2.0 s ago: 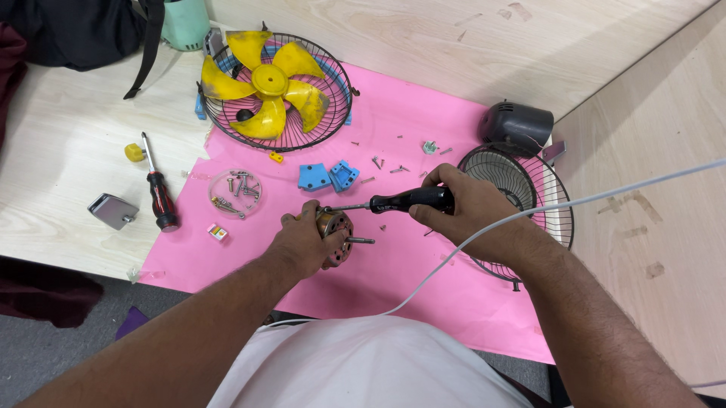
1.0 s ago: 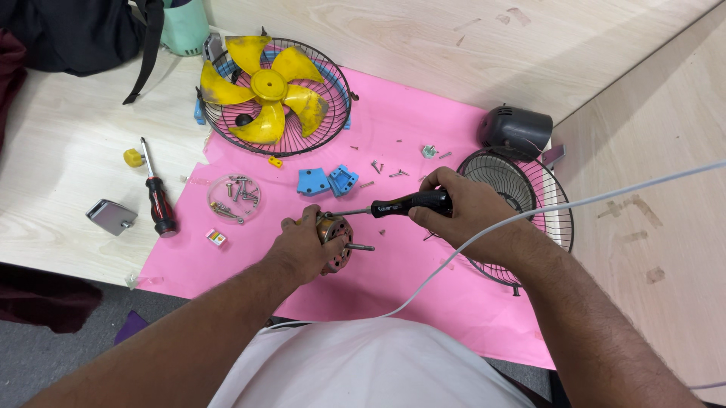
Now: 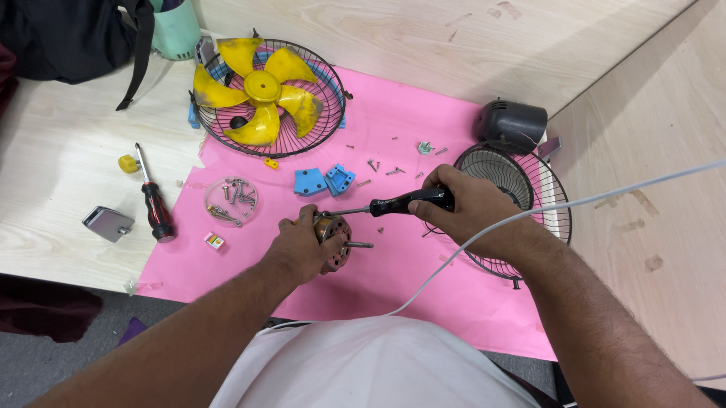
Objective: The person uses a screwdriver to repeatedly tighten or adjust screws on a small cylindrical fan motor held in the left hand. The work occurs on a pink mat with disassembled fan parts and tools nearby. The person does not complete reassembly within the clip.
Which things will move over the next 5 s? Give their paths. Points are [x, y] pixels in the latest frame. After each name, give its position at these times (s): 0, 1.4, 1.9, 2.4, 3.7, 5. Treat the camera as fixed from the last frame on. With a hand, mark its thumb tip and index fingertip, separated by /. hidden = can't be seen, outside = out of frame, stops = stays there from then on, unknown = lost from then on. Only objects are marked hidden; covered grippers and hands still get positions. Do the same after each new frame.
right hand: [410, 208]/[432, 198] [422, 213]/[423, 191] [417, 208]/[422, 187] [418, 212]/[421, 192] [414, 212]/[418, 195] [415, 205]/[415, 190]

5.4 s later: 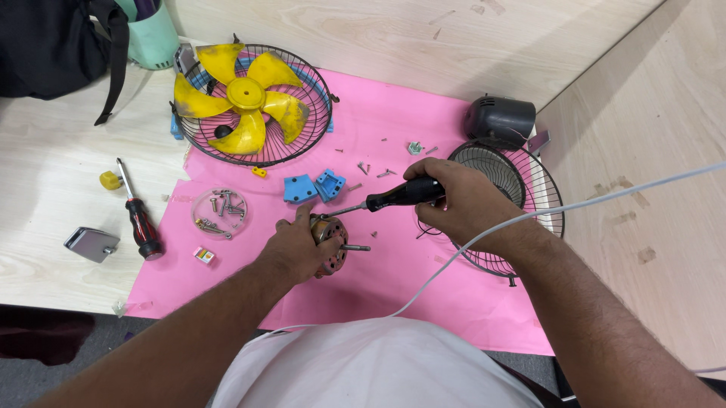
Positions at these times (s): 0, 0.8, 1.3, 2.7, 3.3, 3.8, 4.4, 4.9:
right hand: [416, 210]/[408, 178] [407, 203]/[401, 180] [402, 202]/[402, 177] [407, 195]/[412, 185] [400, 188]/[420, 180] [399, 195]/[406, 178] [409, 202]/[417, 184] [404, 202]/[411, 172]

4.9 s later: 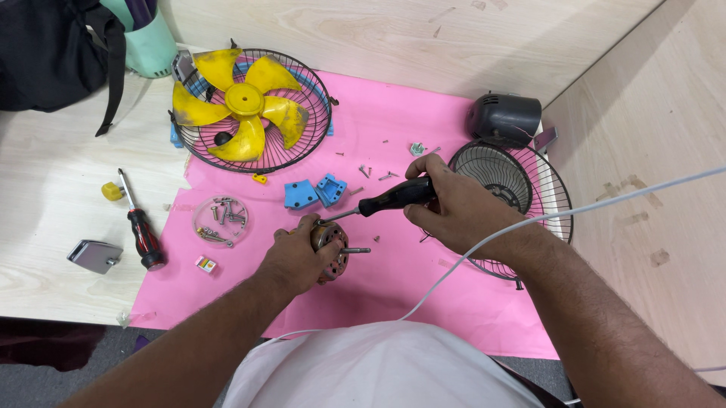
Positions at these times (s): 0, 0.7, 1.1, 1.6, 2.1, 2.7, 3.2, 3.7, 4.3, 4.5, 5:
black-handled screwdriver: [378, 203] [377, 205] [383, 203] [394, 203] [413, 202] stops
cylindrical metal fan motor: [328, 250] [328, 252] [328, 252] [334, 250] [347, 247] [352, 246] stops
left hand: [340, 247]/[314, 218] [340, 248]/[316, 219] [340, 247]/[316, 217] [346, 247]/[324, 217] [361, 243]/[339, 213] [365, 242]/[345, 215] stops
right hand: [405, 208]/[412, 178] [399, 208]/[416, 190] [406, 201]/[415, 187] [419, 207]/[428, 186] [439, 207]/[444, 179] [438, 206]/[450, 197] [449, 209]/[456, 185] [442, 196]/[462, 195] [453, 212]/[454, 191] [443, 202]/[456, 191] [443, 192]/[450, 186]

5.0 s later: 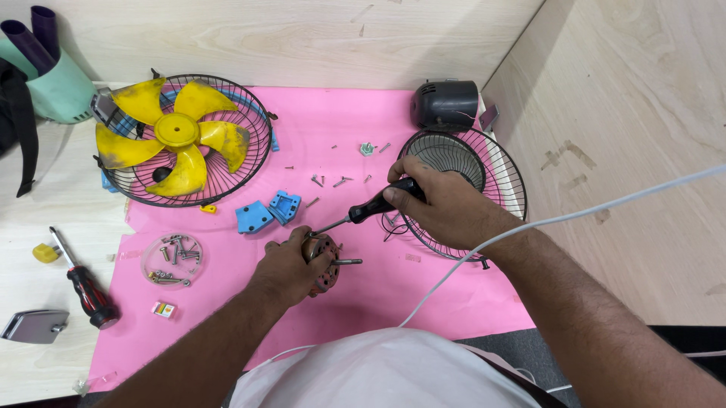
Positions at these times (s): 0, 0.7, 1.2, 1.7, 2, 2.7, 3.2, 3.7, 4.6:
right hand: [389, 195]/[397, 188] [390, 198]/[412, 197] [392, 208]/[390, 177] [388, 198]/[395, 186] [395, 207]/[399, 181] [386, 199]/[402, 189] [385, 199]/[400, 189] [384, 200]/[402, 191] [380, 204]/[395, 188]

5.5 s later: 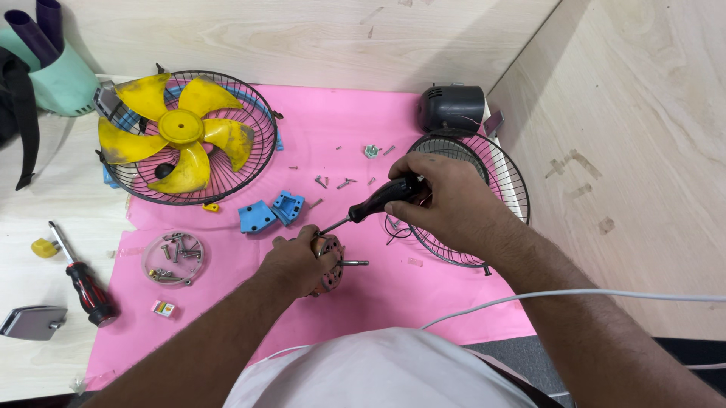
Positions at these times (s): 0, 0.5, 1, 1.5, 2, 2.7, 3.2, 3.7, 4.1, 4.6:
right hand: [390, 210]/[396, 182] [400, 197]/[398, 168] [404, 192]/[398, 164] [404, 191]/[401, 163] [403, 188]/[401, 161] [404, 189]/[402, 163] [404, 187]/[402, 161] [402, 185]/[400, 159] [397, 184]/[394, 155] [398, 186]/[396, 155]

